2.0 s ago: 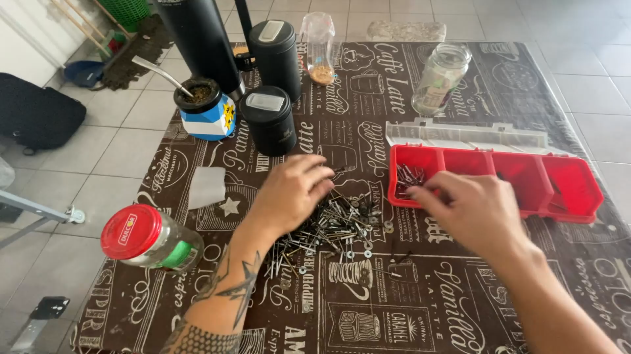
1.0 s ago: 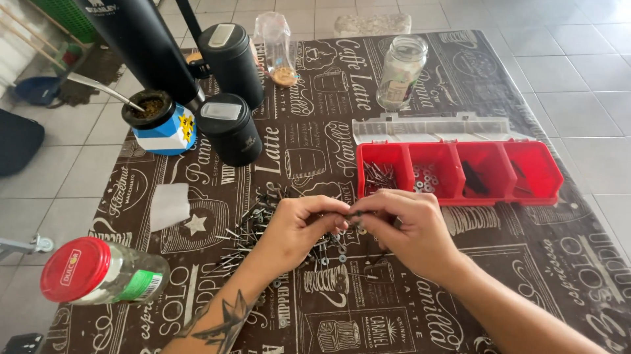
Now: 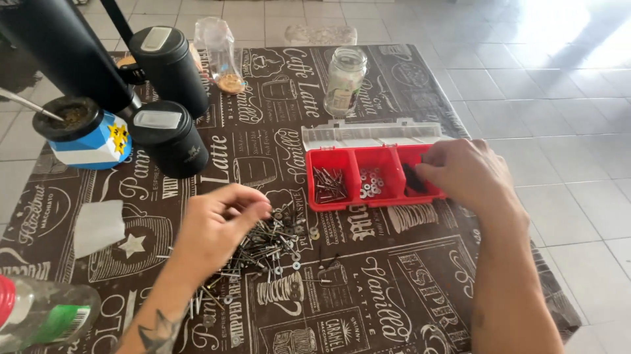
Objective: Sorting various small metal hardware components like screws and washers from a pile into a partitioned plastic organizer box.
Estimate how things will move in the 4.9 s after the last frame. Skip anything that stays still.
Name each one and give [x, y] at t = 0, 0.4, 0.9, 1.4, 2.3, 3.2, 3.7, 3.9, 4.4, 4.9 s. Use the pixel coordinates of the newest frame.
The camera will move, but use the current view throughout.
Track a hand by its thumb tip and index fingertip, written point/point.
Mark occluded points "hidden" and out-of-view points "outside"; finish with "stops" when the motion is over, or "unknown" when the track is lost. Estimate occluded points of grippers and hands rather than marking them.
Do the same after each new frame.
dark screw: hidden hidden hidden hidden hidden [289, 228] [341, 186] hidden hidden hidden
left hand: [269, 212]/[273, 210] [204, 182]/[205, 184] [225, 226]/[233, 220] [195, 215]/[203, 206] [202, 208]/[203, 207] [283, 240]/[288, 226] [283, 236]/[285, 232] [247, 222]/[249, 211] [241, 221]/[249, 214] [193, 202]/[198, 204]
right hand: [423, 169]/[426, 186] [415, 152]/[420, 162] [350, 188]/[350, 186] [332, 206]/[337, 197] [322, 222]/[326, 210] [305, 231]/[297, 223] [349, 187]/[343, 183] [472, 153]/[456, 140] [447, 148]/[445, 137] [329, 205]/[333, 190]

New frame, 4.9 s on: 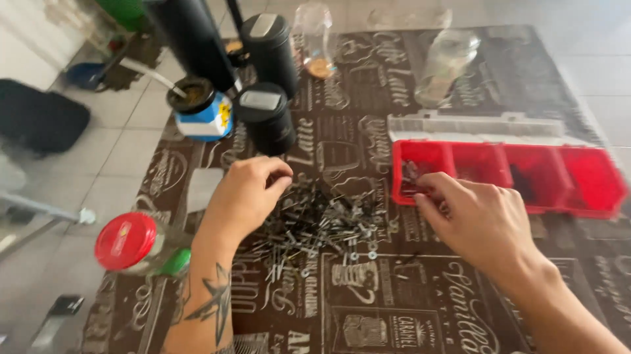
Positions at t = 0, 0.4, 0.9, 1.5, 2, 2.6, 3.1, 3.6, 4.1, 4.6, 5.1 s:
silver pop rivet: hidden hidden hidden [363, 224] [382, 214] [468, 150] hidden hidden hidden hidden hidden
silver pop rivet: hidden hidden hidden hidden hidden hidden hidden hidden [337, 190] [382, 222] [414, 190]
left hand: [288, 178]/[291, 181] [287, 176]/[298, 169] [264, 221]/[269, 224] [363, 228]/[359, 217] [369, 220]/[370, 214] [350, 209]/[352, 199] [259, 184]/[271, 183] [276, 182]/[276, 181] [339, 191]/[338, 187] [365, 226]/[370, 215] [361, 222]/[359, 219]
right hand: [420, 200]/[425, 184] [405, 210]/[407, 194] [404, 213]/[406, 196] [386, 232]/[378, 216] [403, 215]/[402, 212] [504, 152]/[489, 157] [436, 177]/[440, 175] [420, 193]/[426, 189] [401, 210]/[394, 192] [410, 218]/[410, 217] [402, 221]/[408, 222]

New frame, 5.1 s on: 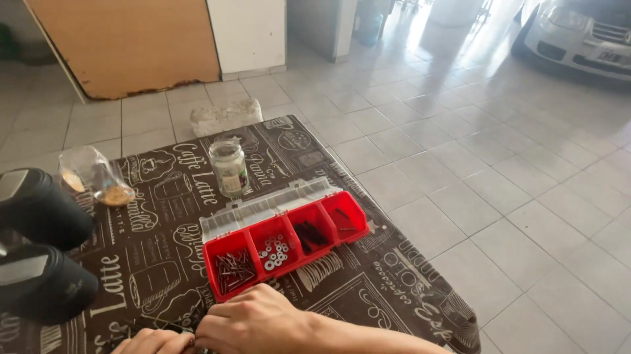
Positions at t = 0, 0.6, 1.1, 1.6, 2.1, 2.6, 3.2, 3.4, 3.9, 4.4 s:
silver pop rivet: [218, 290] [239, 242] hidden hidden hidden hidden hidden hidden hidden hidden
left hand: [194, 340]/[192, 338] [115, 328]/[110, 343] [135, 341]/outside outside outside outside/[135, 345] outside outside outside outside
right hand: [195, 337]/[209, 330] [244, 250]/[249, 243] [220, 300]/[216, 286] outside outside/[215, 349] outside outside outside [237, 281]/[228, 281] [233, 274]/[228, 264]

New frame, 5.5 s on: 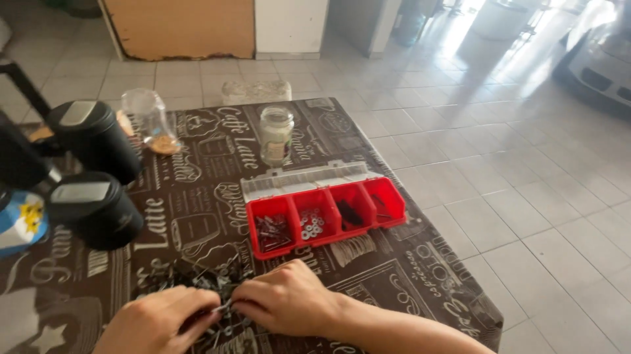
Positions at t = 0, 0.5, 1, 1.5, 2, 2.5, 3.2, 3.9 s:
silver pop rivet: [222, 307] [238, 272] [280, 248] [281, 250] hidden hidden hidden hidden
silver pop rivet: hidden hidden hidden hidden [117, 320] [224, 295] [264, 227] hidden
left hand: [215, 314]/[217, 305] [198, 299]/[199, 296] [99, 271]/[104, 273] [79, 331]/[111, 306] [101, 318]/[100, 323] [210, 295]/[206, 300] [149, 274]/[146, 275] [139, 307]/[140, 307]
right hand: [235, 300]/[237, 299] [246, 280]/[253, 280] [292, 257]/[305, 267] [294, 257]/[301, 270] [280, 234]/[290, 234] [239, 302]/[237, 302] [281, 238]/[282, 247] [264, 267]/[274, 268]

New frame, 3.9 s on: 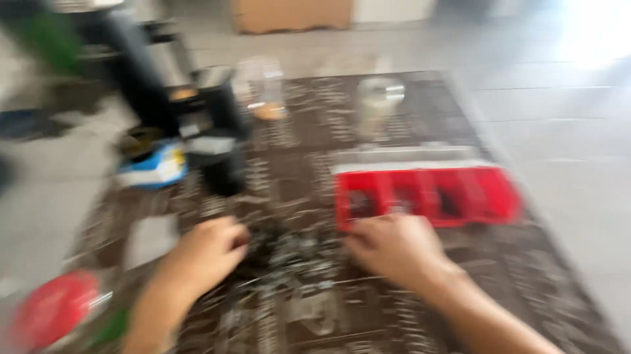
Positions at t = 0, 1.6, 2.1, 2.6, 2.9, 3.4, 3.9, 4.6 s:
silver pop rivet: hidden hidden [328, 243] [316, 261] [372, 212] hidden hidden hidden
right hand: [352, 240]/[360, 243] [339, 258]/[332, 254] [339, 253]/[334, 253] [338, 257]/[340, 261] [390, 212]/[382, 224] [394, 214]/[424, 235] [383, 197]/[400, 221] [343, 245]/[359, 244]

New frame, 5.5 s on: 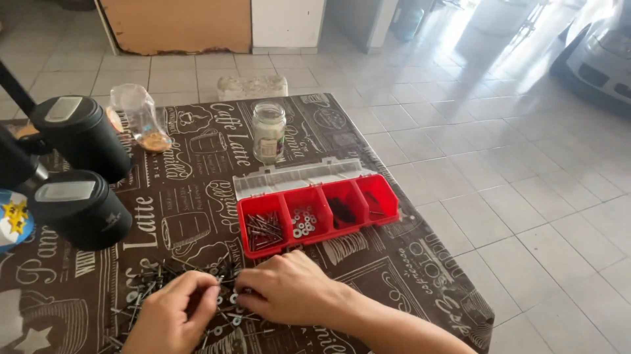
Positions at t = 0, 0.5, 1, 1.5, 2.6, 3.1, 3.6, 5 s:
silver pop rivet: [220, 282] [231, 292] [275, 210] hidden hidden hidden hidden hidden
left hand: [216, 290]/[218, 292] [229, 297]/[229, 299] [178, 279]/[186, 274] [190, 298]/[201, 284] [217, 320]/[226, 288] unknown
right hand: [239, 297]/[246, 291] [225, 305]/[249, 295] [269, 224]/[277, 222] [263, 225]/[278, 223] [237, 295]/[241, 288] [229, 293]/[235, 295] [246, 278]/[244, 284] [247, 281]/[256, 279]

